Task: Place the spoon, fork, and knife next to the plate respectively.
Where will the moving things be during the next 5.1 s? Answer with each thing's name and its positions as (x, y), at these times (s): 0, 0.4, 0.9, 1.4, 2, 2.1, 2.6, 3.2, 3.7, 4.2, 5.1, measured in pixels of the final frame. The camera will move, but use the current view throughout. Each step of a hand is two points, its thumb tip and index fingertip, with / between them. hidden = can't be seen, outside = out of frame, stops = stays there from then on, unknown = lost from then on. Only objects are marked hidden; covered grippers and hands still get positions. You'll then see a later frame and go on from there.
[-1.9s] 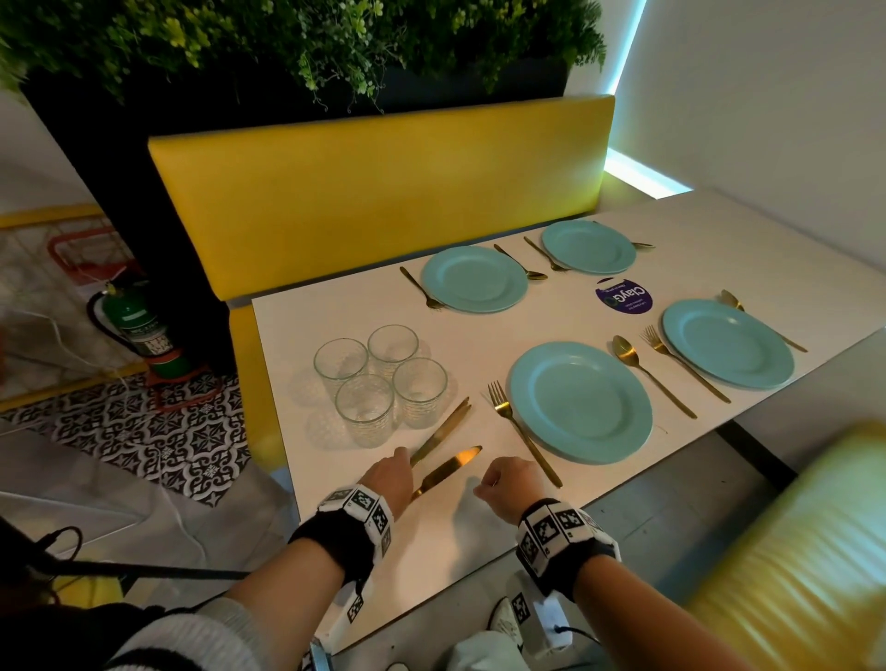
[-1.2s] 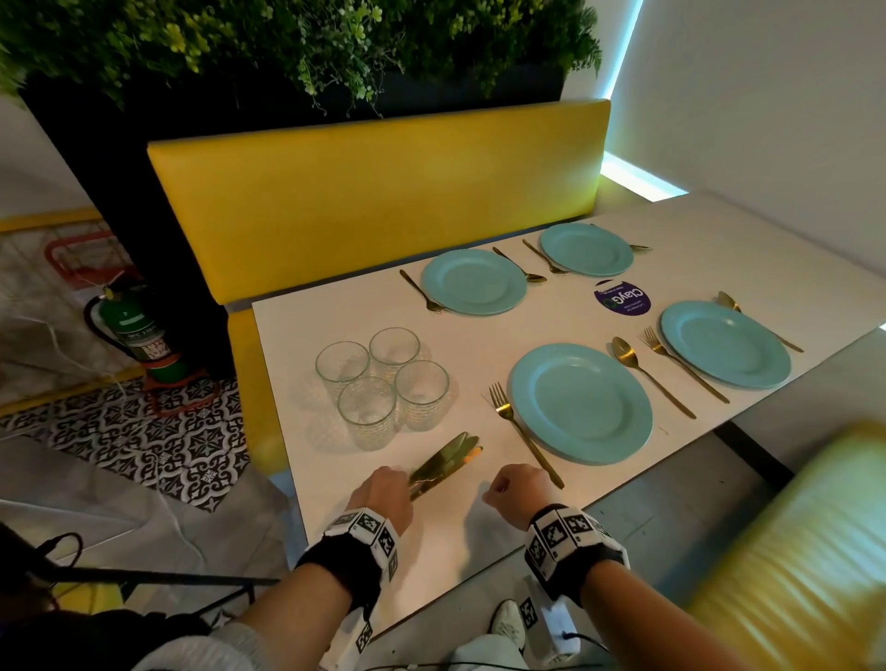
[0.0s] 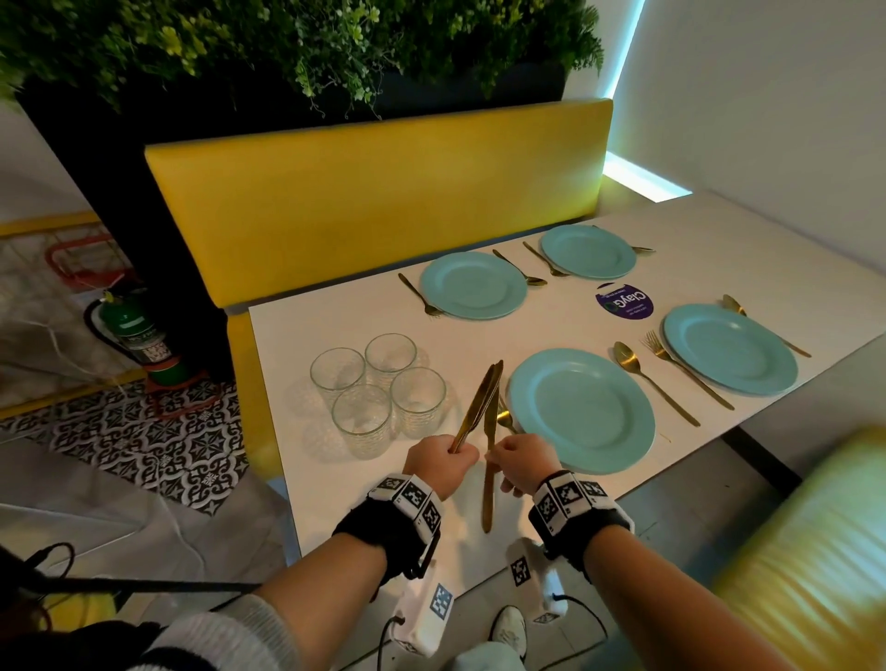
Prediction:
gold table knife: (490, 454) (487, 446) (489, 447) (503, 438) (516, 454) stops
gold table knife: (478, 411) (457, 392) (463, 377) (457, 375) (468, 374) (475, 364) (543, 341) (666, 330) (661, 352) (667, 352) (681, 335)
gold table knife: (472, 411) (451, 393) (453, 384) (447, 381) (454, 364) (458, 353) (508, 322) (548, 285) (548, 285) (559, 283) (574, 299)
gold table knife: (469, 411) (448, 393) (450, 384) (445, 383) (449, 366) (453, 356) (502, 326) (541, 287) stops
left hand: (474, 446)/(468, 464) (451, 424)/(446, 447) (453, 412)/(454, 428) (447, 407)/(448, 422) (446, 393)/(456, 403) (455, 382)/(464, 396) (505, 347)/(508, 361) (547, 307)/(551, 314) (548, 306)/(551, 313) (560, 305)/(563, 313) (548, 300)/(558, 305)
right hand: (494, 450)/(492, 466) (499, 457)/(503, 464) (505, 459)/(503, 462) (524, 452)/(520, 453) (476, 415)/(475, 419) (466, 402)/(459, 408) (524, 368)/(518, 375) (672, 356)/(679, 364) (678, 365)/(679, 376) (677, 363)/(683, 375) (591, 313)/(579, 308)

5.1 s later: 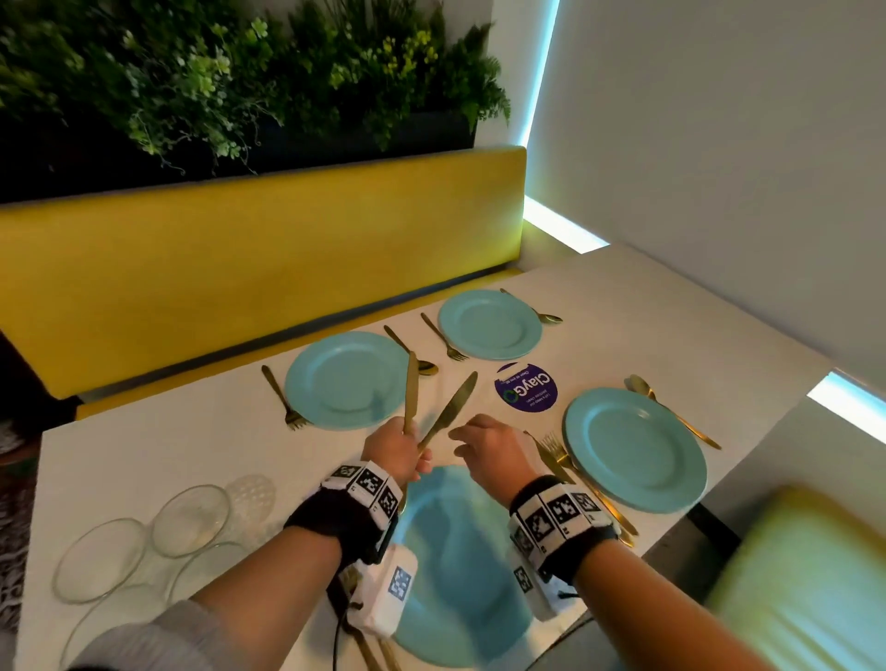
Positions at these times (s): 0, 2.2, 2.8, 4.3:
gold table knife: (443, 419) (426, 337) (428, 330) (441, 350)
gold table knife: (410, 405) (341, 342) (337, 348) (244, 519)
left hand: (409, 425)/(420, 432) (344, 347)/(347, 352) (339, 355)/(341, 362) (230, 532)/(248, 485)
right hand: (457, 445)/(446, 434) (432, 343)/(439, 346) (436, 337)/(443, 336) (244, 509)/(244, 514)

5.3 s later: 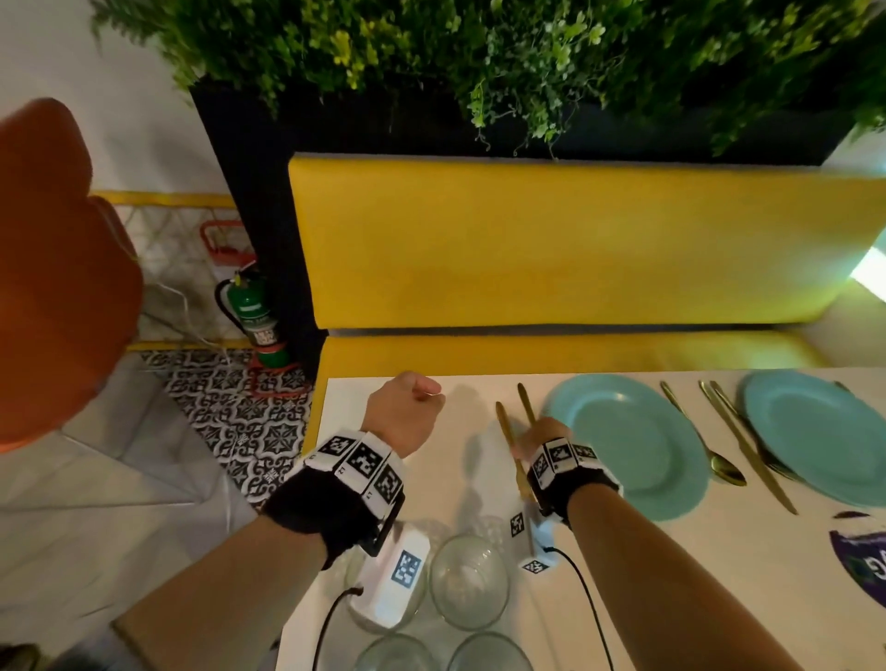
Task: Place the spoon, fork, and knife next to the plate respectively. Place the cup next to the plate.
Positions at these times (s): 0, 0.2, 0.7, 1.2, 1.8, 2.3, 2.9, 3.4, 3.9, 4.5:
gold table knife: (512, 447) (508, 439) (512, 412) (517, 416) (527, 447) stops
clear textured glass cup: (487, 656) (487, 656) (487, 656) (487, 656) (487, 656) (487, 656) (499, 663) outside outside outside
clear textured glass cup: (393, 657) (393, 657) (393, 657) (393, 657) (393, 657) (393, 657) (406, 667) outside outside (839, 513)
left hand: (442, 391)/(442, 390) (443, 391)/(446, 390) (440, 392)/(443, 391) (434, 398)/(439, 398) (481, 555)/(488, 550) outside outside/(380, 641) outside/(397, 662) outside/(613, 662) outside/(798, 485)
right hand: (523, 437)/(530, 424) (521, 429)/(528, 425) (527, 405)/(522, 403) (530, 418)/(540, 413) (580, 605)/(583, 612) outside outside/(523, 648) outside outside outside

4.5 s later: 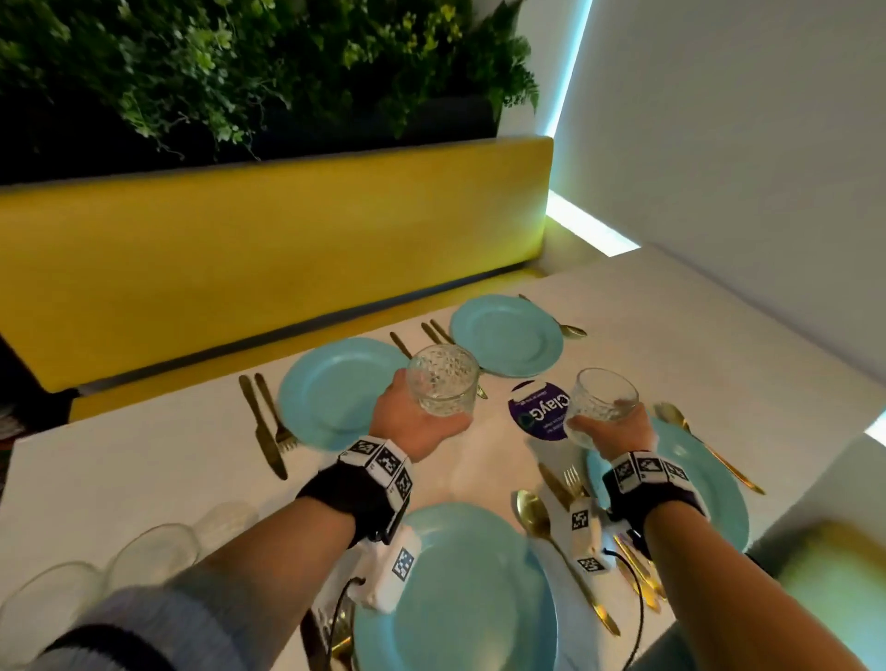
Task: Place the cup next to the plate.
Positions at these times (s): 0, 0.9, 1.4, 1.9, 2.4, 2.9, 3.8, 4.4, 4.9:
clear textured glass cup: (601, 405) (613, 371) (622, 369) stops
clear textured glass cup: (443, 382) (461, 364) (489, 382) (525, 407) (531, 408) stops
clear textured glass cup: (156, 562) (156, 562) (156, 562) (156, 562) (156, 562) (156, 562) (170, 570) (179, 571) (333, 488)
clear textured glass cup: (53, 609) (53, 609) (53, 609) (53, 609) (53, 609) (53, 609) (93, 600) (89, 603) (207, 506)
left hand: (469, 414)/(422, 373) (486, 388)/(445, 357) (512, 406)/(471, 374) (543, 434)/(509, 397) (535, 440)/(498, 399) (412, 499)/(402, 481) outside/(23, 586) (97, 654)/(66, 585) (210, 569)/(179, 493)
right hand: (565, 419)/(610, 409) (584, 385)/(626, 384) (598, 393)/(641, 386) (611, 403)/(657, 390) (609, 409)/(653, 394) (510, 485)/(514, 468) (147, 632)/(225, 538) (150, 619)/(221, 543) (306, 523)/(371, 473)

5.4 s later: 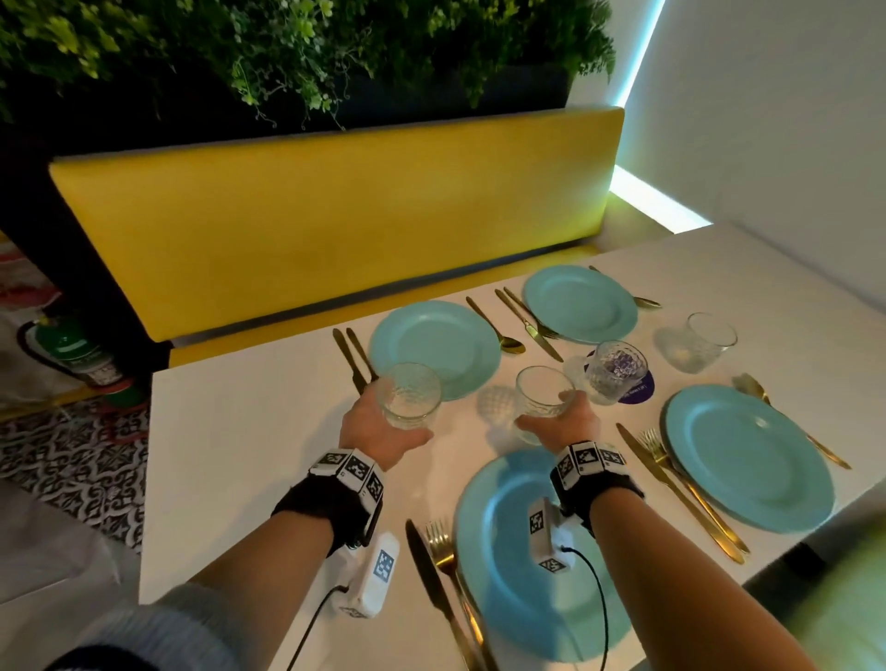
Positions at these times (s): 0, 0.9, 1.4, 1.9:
clear textured glass cup: (408, 397) (439, 405) (444, 424) (449, 429)
left hand: (432, 430)/(388, 379) (461, 436)/(419, 389) (465, 454)/(424, 408) (471, 468)/(427, 421)
right hand: (521, 419)/(561, 397) (540, 427)/(586, 396) (545, 433)/(595, 392) (554, 441)/(607, 397)

